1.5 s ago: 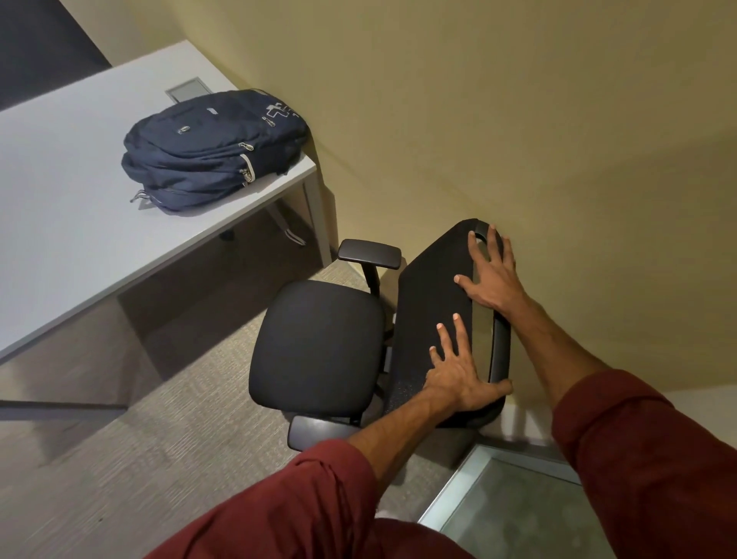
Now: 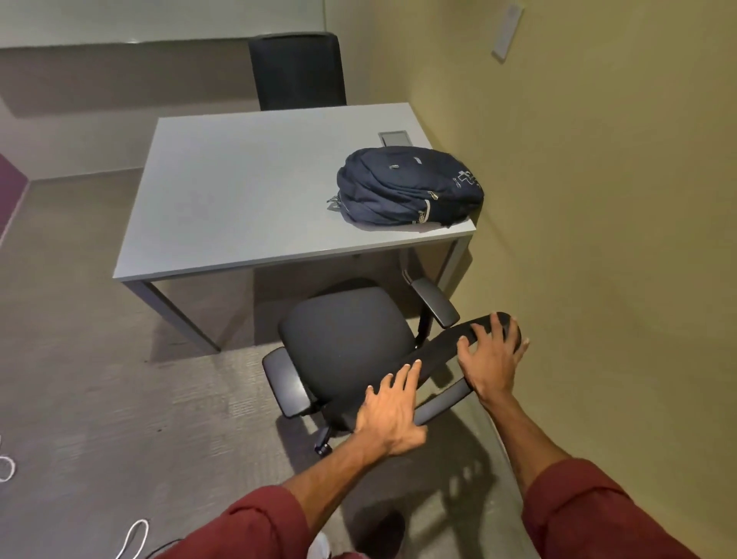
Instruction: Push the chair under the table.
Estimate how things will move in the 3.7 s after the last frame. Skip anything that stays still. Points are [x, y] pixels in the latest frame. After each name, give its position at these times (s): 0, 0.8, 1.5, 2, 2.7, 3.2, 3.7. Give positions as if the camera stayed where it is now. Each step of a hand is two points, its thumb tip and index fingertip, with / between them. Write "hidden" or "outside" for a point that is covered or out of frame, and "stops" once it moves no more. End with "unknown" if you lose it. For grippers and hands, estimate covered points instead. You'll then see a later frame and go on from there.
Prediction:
black office chair with armrests: [374, 360] [339, 331] [314, 315] [293, 301] [289, 274] [284, 253] [276, 245]
left hand: [424, 427]/[415, 359] [357, 376]/[352, 331] [299, 315]/[291, 337] [271, 289]/[265, 306] [261, 256]/[256, 273] [256, 232]/[250, 243] [251, 222]/[245, 233]
right hand: [465, 339]/[475, 331] [390, 328]/[408, 323] [357, 304]/[369, 317] [331, 286]/[341, 301] [319, 253]/[328, 270] [312, 231]/[322, 247] [304, 220]/[315, 236]

